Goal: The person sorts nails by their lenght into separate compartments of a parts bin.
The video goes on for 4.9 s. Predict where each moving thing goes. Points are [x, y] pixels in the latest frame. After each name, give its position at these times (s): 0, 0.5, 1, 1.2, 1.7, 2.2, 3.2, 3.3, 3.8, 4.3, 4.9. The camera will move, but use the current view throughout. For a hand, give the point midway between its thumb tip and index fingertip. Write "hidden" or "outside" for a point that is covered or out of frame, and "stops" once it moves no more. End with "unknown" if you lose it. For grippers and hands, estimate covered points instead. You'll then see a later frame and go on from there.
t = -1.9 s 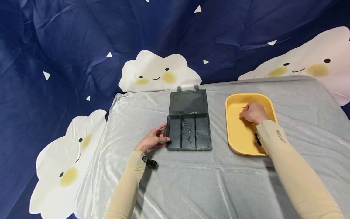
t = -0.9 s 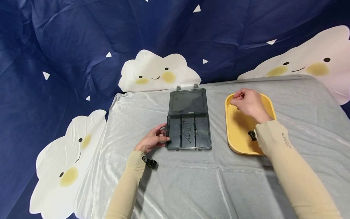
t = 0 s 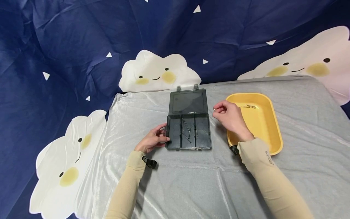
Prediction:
short metal nail: [218, 109] [208, 120] [206, 125] [206, 125] [207, 128] stops
right hand: [218, 111] [209, 121] [208, 126] [208, 126] [210, 122] [212, 118] [241, 100] [242, 100] [247, 108] [248, 111] [245, 117]

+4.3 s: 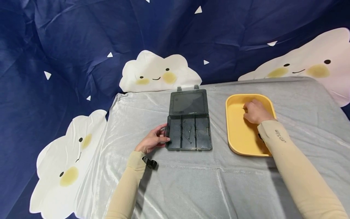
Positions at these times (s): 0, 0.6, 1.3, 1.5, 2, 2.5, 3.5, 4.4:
short metal nail: hidden hidden hidden hidden [240, 112] [240, 104] [225, 100] [208, 112]
right hand: [249, 111] [246, 118] [242, 121] [242, 121] [243, 115] [242, 106] [228, 101] [211, 113]

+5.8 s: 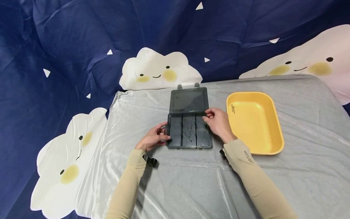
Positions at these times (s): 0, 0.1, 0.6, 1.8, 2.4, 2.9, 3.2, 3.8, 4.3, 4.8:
right hand: [208, 115] [210, 114] [216, 104] [246, 93] [239, 106] [238, 109] [237, 110] [238, 110] [245, 113] [246, 118]

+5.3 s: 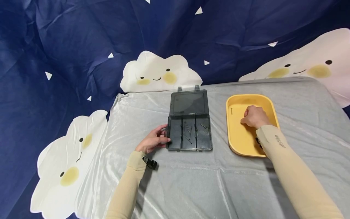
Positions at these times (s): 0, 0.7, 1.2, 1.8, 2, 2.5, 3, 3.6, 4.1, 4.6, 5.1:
short metal nail: hidden hidden [255, 107] [251, 104] [247, 104] [238, 107] [221, 122] [207, 137] [205, 145] stops
right hand: [248, 119] [253, 115] [254, 110] [250, 107] [247, 107] [238, 110] [222, 124] [210, 138] [212, 135] [225, 122] [241, 102]

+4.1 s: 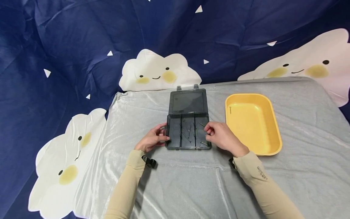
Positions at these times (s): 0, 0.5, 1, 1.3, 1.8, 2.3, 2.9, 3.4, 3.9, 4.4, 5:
short metal nail: [230, 110] [230, 110] [230, 110] [230, 110] [230, 110] [230, 110] hidden hidden hidden [243, 104] [238, 98]
right hand: [211, 134] [224, 121] [240, 101] [240, 104] [237, 107] [234, 109] [237, 112] [239, 117] [240, 117] [242, 107] [237, 102]

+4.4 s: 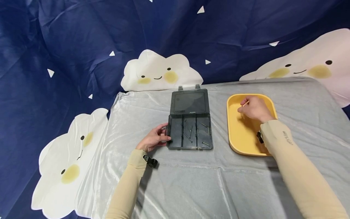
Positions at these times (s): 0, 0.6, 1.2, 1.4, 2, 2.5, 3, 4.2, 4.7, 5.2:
short metal nail: [245, 104] [240, 99] [226, 104] [221, 109] [209, 121] [206, 129] [203, 137] stops
left hand: [174, 131] [174, 131] [174, 131] [174, 131] [174, 131] [174, 131] [174, 131] [175, 111] [175, 110] [174, 107]
right hand: [243, 108] [239, 103] [229, 108] [224, 112] [212, 123] [209, 129] [210, 123] [213, 107] [212, 105] [210, 101]

